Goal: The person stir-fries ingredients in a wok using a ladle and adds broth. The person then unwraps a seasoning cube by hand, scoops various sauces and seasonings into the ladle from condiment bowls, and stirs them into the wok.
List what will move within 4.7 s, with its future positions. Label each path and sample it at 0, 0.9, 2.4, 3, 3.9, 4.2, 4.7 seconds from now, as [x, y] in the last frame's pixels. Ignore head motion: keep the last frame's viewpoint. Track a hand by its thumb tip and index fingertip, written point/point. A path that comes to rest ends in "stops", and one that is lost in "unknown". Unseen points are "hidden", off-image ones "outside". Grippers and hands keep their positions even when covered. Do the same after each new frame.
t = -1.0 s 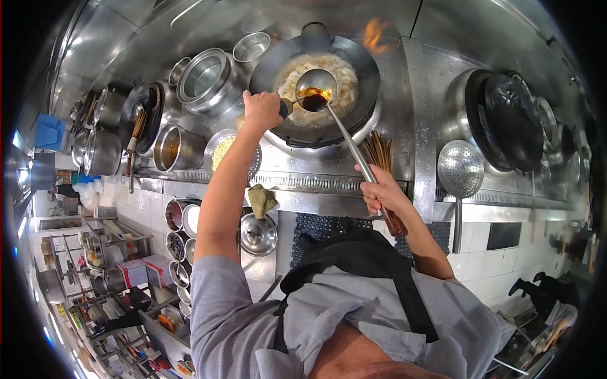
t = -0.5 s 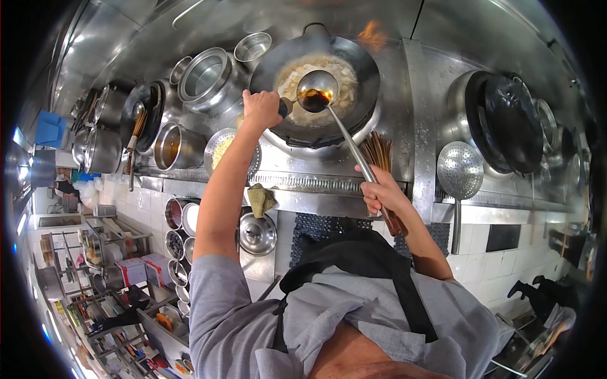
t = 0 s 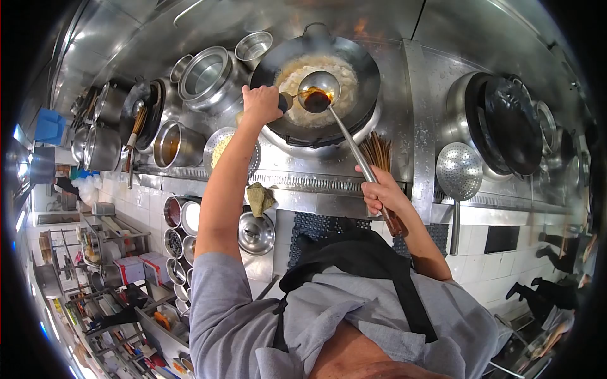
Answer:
long steel ladle with wooden grip: [345, 133] [242, 190] [202, 290] [201, 288] [197, 288] [193, 282] [293, 131]
seasoning bottle with tan cap: [283, 102] [225, 260] [217, 294] stops
left hand: [278, 115]/[270, 102] [234, 265]/[217, 255] [224, 293]/[208, 299] [280, 312]/[269, 311] [278, 307]/[269, 306] [284, 304]/[278, 303] [299, 266]/[295, 260]
right hand: [365, 188]/[357, 170] [294, 224]/[283, 211] [227, 298]/[220, 288] [226, 297]/[220, 288] [223, 300]/[217, 290] [222, 296]/[219, 288] [332, 189]/[326, 163]

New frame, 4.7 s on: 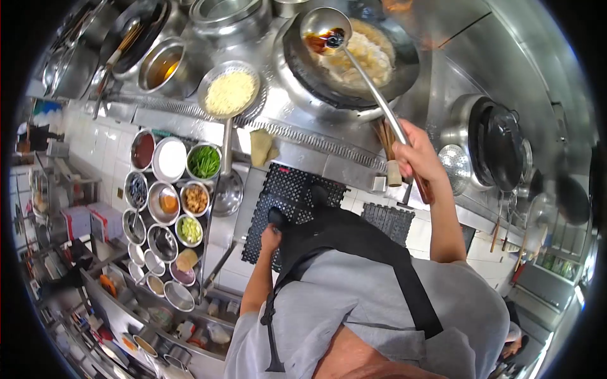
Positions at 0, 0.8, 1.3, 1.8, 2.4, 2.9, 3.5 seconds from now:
long steel ladle with wooden grip: [366, 79] [398, 71] [401, 86] [403, 86] [375, 78] [387, 102] [409, 107]
left hand: [280, 233]/[275, 226] [347, 205]/[352, 191] [331, 207]/[335, 194] [279, 255]/[272, 250] [271, 240]/[266, 236] [272, 242]/[271, 242] [274, 241]/[273, 238]
right hand: [395, 148]/[387, 122] [400, 110]/[402, 95] [411, 129]/[413, 110] [411, 126]/[413, 107] [379, 106]/[380, 103] [407, 154]/[404, 132] [417, 165]/[414, 152]

